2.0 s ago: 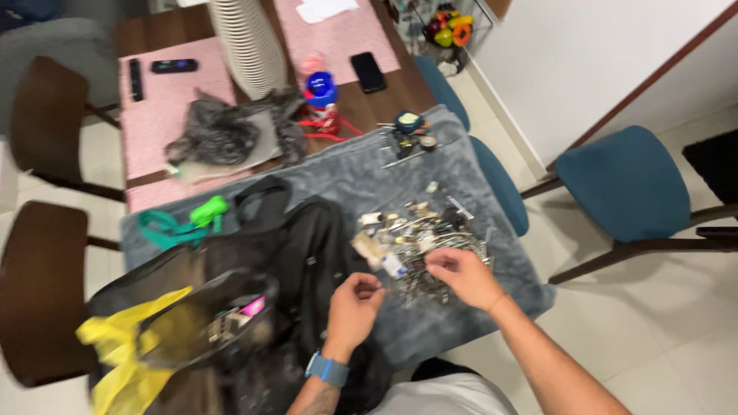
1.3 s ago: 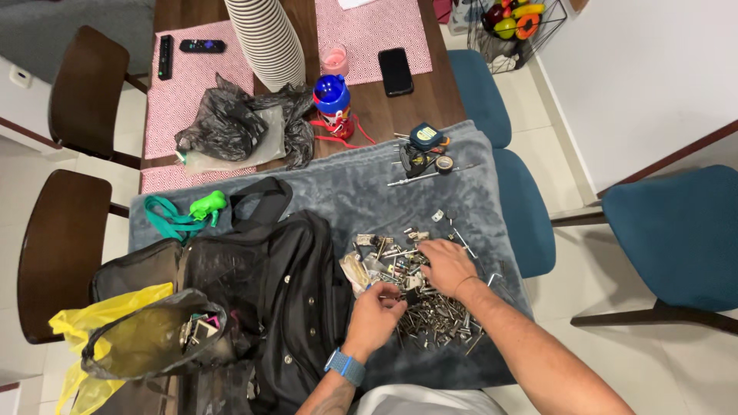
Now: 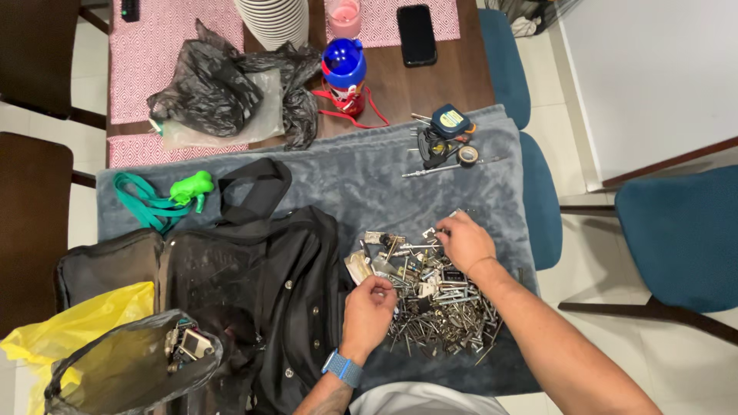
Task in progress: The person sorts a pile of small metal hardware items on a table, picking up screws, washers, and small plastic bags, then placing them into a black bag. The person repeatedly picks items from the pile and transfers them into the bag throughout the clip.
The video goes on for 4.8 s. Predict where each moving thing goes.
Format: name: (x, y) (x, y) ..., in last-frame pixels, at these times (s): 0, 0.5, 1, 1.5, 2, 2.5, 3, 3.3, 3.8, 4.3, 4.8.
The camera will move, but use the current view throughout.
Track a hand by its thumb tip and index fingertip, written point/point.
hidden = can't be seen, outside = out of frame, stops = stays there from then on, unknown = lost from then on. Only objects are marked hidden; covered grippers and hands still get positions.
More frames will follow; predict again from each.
white adapter with short cable: (387, 295) (387, 295) (387, 295) (410, 251) (413, 265) (428, 271) (408, 311) (319, 383) outside outside outside
small packet with red-bordered label: (359, 267) (359, 267) (366, 263) (373, 257) (367, 271) stops
left hand: (393, 292)/(390, 289) (387, 295)/(371, 265) (382, 270)/(365, 248) (384, 282)/(376, 268) (394, 289)/(389, 266) (422, 326)/(416, 305) (356, 369)/(352, 355) outside/(267, 369) outside outside outside
right hand: (438, 236)/(436, 228) (411, 246)/(407, 235) (422, 232)/(424, 228) (436, 230)/(429, 230) (402, 279)/(400, 255) (418, 282)/(409, 266) (383, 332)/(383, 324) (301, 387)/(305, 367) outside outside outside

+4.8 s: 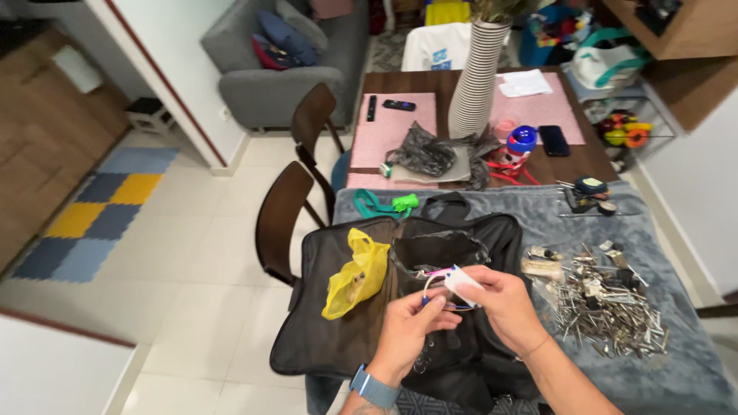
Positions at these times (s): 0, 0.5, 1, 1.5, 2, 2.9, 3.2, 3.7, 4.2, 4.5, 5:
white adapter with short cable: (461, 285) (519, 243) (433, 265) (437, 261) stops
small packet with red-bordered label: (541, 267) (541, 267) (541, 267) (541, 267) (541, 267) (586, 279) (595, 293) (602, 293) (562, 252) (566, 227) (566, 227)
open black plastic bag: (439, 263) (445, 258) (435, 270) (450, 251) stops
small metal hinge: (537, 251) (537, 251) (537, 251) (537, 251) (537, 251) (537, 251) (537, 251) (537, 251) (537, 251) (537, 251) (588, 247)
left hand: (439, 301)/(448, 294) (420, 251)/(409, 255) (412, 260)/(409, 261) (428, 240)/(423, 231) (553, 317)/(552, 299) (597, 275)/(590, 270) (609, 278)/(604, 275) (603, 281)/(598, 275) (575, 291)/(559, 288) (565, 284)/(551, 282) (560, 284)/(552, 283)
right hand: (462, 286)/(454, 274) (518, 240)/(506, 236) (433, 267)/(434, 252) (482, 271)/(485, 260) (585, 318)/(586, 312) (620, 279)/(613, 279) (614, 295)/(609, 275) (623, 278)/(608, 277) (575, 252)/(578, 245) (562, 237)/(561, 233) (591, 251)/(583, 245)

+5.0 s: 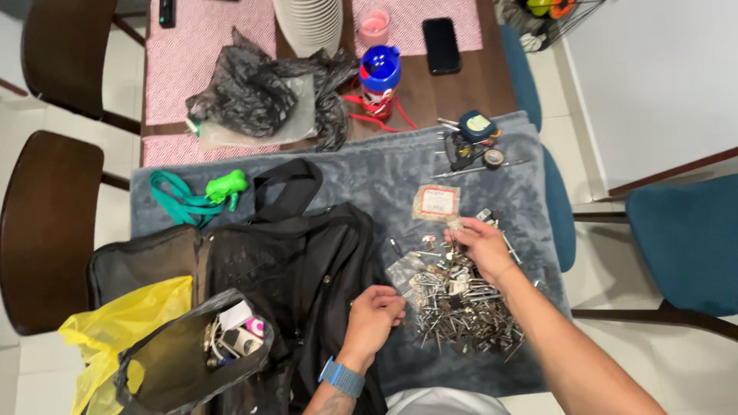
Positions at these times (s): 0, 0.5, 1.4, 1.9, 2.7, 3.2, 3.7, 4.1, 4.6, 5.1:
small clear plastic packet: (406, 272) (406, 272) (406, 272) (423, 255) (427, 248) stops
open black plastic bag: (194, 355) (194, 355) (194, 355) (194, 355) (194, 355) (194, 355) (240, 319) (241, 326) (231, 331) (232, 323)
small metal hinge: (454, 225) (459, 241) (379, 294) (367, 298) (377, 290) (356, 311) hidden hidden hidden hidden
left hand: (402, 301)/(398, 294) (412, 302)/(406, 296) (395, 292)/(398, 295) (382, 294)/(385, 297) (382, 298)/(378, 291) (333, 350)/(323, 343) (156, 348)/(150, 350) (150, 344)/(149, 346) (136, 349)/(134, 346) (180, 407)/(169, 402)
right hand: (454, 234)/(449, 222) (461, 240)/(456, 240) (422, 252)/(421, 240) (451, 246)/(446, 241) (417, 274)/(402, 270) (358, 300)/(346, 292) (185, 354)/(175, 327) (248, 325)/(268, 314) (257, 322)/(265, 310) (325, 373)/(331, 355)

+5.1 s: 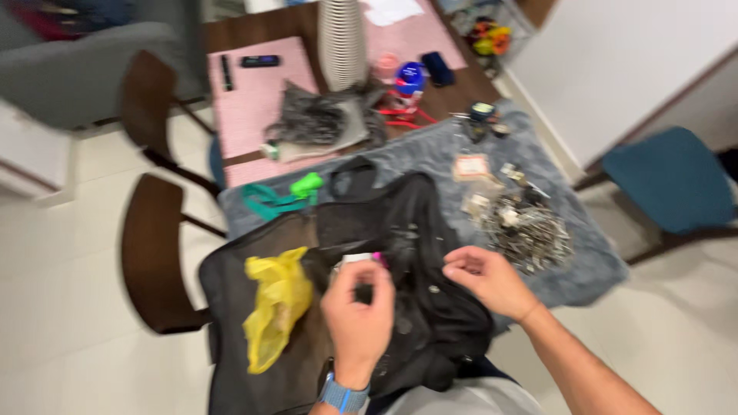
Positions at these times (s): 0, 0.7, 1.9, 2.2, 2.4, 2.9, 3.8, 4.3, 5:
small packet with red-bordered label: (470, 167) (470, 167) (464, 170) (470, 183) (465, 174) (431, 166) stops
small clear plastic packet: (479, 201) (479, 201) (473, 173) (474, 183) (469, 174) (448, 158) stops
left hand: (382, 274)/(375, 270) (505, 256)/(497, 249) (454, 182)/(434, 175) (461, 190)/(452, 188) (462, 181)/(454, 182) (463, 179)/(455, 174) (528, 236)/(519, 225) (533, 226)/(527, 223) (532, 215)/(526, 219)
right hand: (450, 273)/(447, 264) (514, 204)/(512, 195) (493, 174)/(493, 169) (478, 176)/(482, 172) (471, 166)/(475, 165) (525, 188)/(524, 186) (520, 205)/(518, 202) (534, 192)/(530, 192) (557, 185)/(541, 185)

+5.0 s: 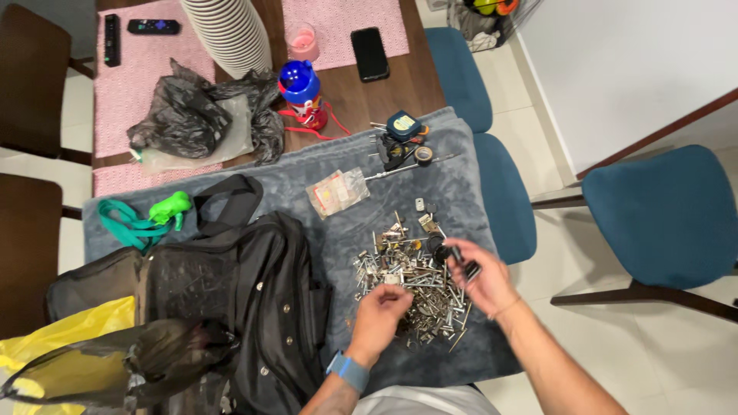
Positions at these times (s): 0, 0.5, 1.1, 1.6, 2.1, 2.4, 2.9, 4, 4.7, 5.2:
open black plastic bag: (121, 361) (121, 361) (121, 361) (121, 361) (121, 361) (121, 361) (121, 361) (129, 360) (154, 350) (157, 347)
small black rectangular component: (468, 270) (399, 296) (394, 316) (392, 318) (378, 318) (353, 333) (246, 384) hidden hidden hidden
round black plastic part: (437, 247) (437, 247) (437, 247) (431, 242) (448, 294) (409, 321) outside hidden hidden hidden
left hand: (411, 293)/(408, 291) (385, 269)/(408, 282) (382, 273)/(401, 289) (389, 275)/(400, 291) (379, 294)/(386, 292) (361, 336)/(363, 303) (264, 382)/(279, 361) (91, 345)/(97, 346) (34, 358)/(60, 345) outside
right hand: (465, 252)/(449, 245) (416, 288)/(420, 274) (460, 238)/(453, 231) (430, 243)/(440, 234) (445, 264)/(439, 271) (409, 292)/(398, 286) (247, 411)/(230, 382) (127, 364)/(130, 351) (162, 335)/(166, 317) (126, 377)/(132, 354)

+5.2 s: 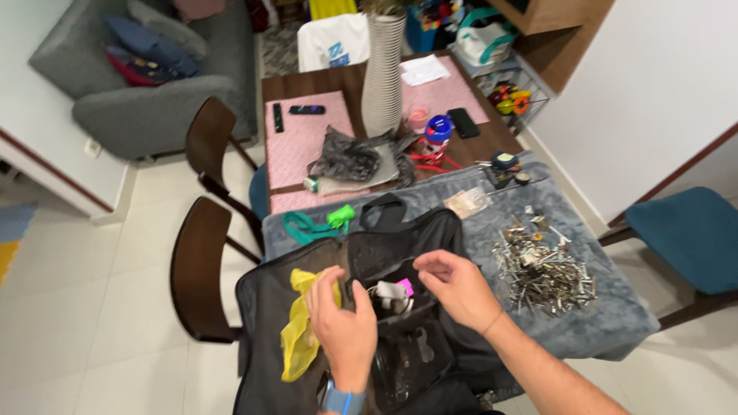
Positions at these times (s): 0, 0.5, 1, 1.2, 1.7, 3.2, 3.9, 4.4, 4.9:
metal latch plate: (539, 221) (539, 221) (539, 221) (539, 221) (539, 221) (537, 216) (557, 208) stops
small round brass fitting: (537, 236) (537, 236) (537, 236) (537, 236) (537, 236) (537, 236) (536, 235) (560, 225) hidden
left hand: (358, 286)/(343, 275) (479, 312)/(473, 296) (506, 298)/(500, 284) (521, 282)/(514, 270) (553, 254)/(545, 246) (535, 266)/(527, 264) (529, 260)/(523, 260) stops
right hand: (421, 275)/(418, 264) (486, 290)/(481, 281) (518, 283)/(514, 277) (534, 265)/(529, 259) (563, 233)/(557, 230) (527, 229)/(531, 225) (533, 241)/(534, 237) (565, 220)/(555, 223) (534, 242)/(533, 241)

